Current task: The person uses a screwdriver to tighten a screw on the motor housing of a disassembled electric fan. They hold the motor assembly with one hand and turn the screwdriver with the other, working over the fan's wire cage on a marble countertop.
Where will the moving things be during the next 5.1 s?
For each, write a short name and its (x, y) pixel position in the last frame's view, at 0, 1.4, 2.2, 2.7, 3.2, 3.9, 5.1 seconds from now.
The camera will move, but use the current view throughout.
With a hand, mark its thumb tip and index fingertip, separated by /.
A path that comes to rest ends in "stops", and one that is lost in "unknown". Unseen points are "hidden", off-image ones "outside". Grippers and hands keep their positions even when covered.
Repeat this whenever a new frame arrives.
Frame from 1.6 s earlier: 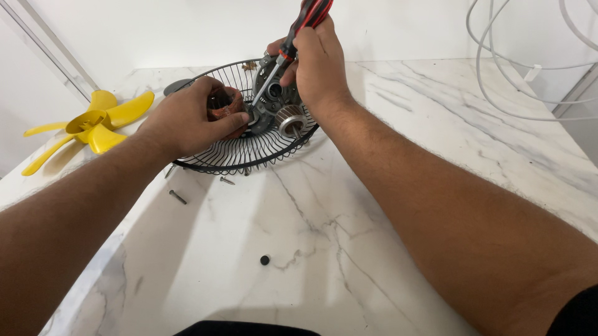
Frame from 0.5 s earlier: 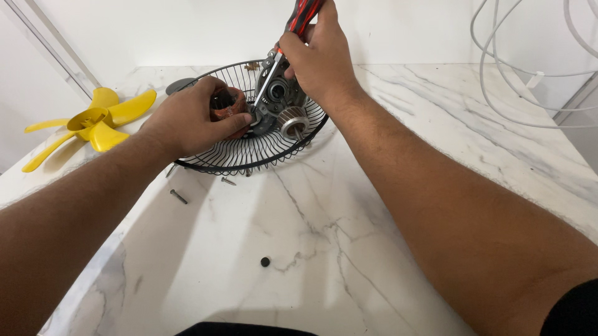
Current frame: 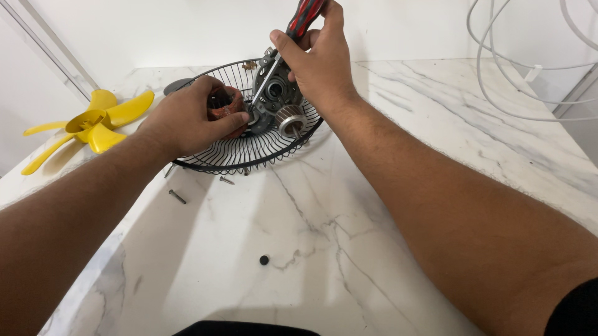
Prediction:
right hand: (278, 35)/(315, 1) (284, 39)/(318, 8) (289, 33)/(309, 20) (291, 30)/(307, 21) (284, 36)/(304, 22) (281, 35)/(296, 33) (281, 38)/(296, 32)

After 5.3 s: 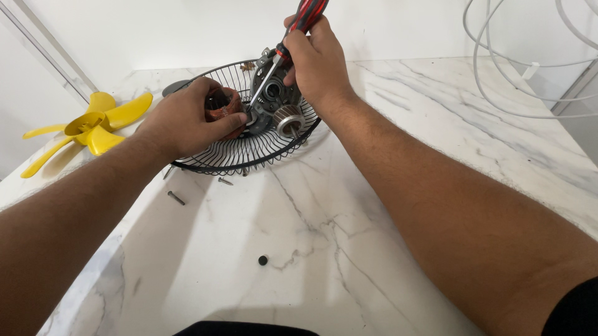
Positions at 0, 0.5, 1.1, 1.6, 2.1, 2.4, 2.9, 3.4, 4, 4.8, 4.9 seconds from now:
right hand: (289, 35)/(289, 24) (288, 36)/(289, 25) (284, 35)/(290, 26) (283, 33)/(296, 28) (281, 38)/(296, 19) (279, 35)/(297, 23) (288, 38)/(295, 18) (278, 38)/(296, 17) (275, 39)/(295, 22) (291, 39)/(297, 14) (289, 41)/(297, 14)

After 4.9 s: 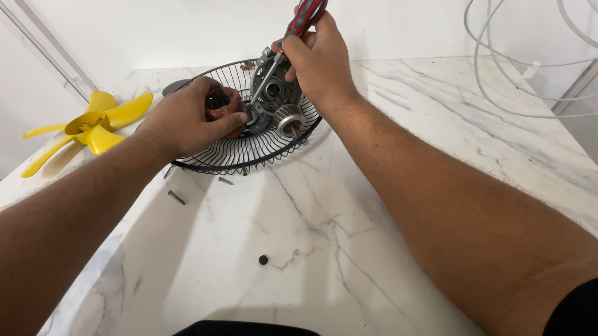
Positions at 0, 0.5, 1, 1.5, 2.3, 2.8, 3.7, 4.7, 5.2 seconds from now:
right hand: (289, 40)/(297, 14) (286, 39)/(311, 4) (278, 39)/(310, 9) (290, 42)/(310, 9) (282, 37)/(313, 12) (288, 42)/(313, 12) (284, 36)/(310, 16) (284, 38)/(310, 17) (289, 37)/(304, 12)

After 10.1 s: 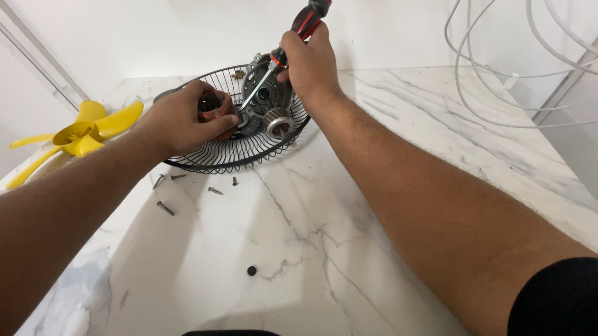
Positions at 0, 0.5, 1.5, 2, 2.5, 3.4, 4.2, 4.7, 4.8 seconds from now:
right hand: (285, 36)/(294, 29) (279, 38)/(300, 21) (275, 37)/(302, 21) (280, 42)/(304, 24) (276, 42)/(302, 22) (273, 43)/(300, 19) (280, 41)/(294, 19) (271, 40)/(297, 25) (277, 40)/(292, 27)

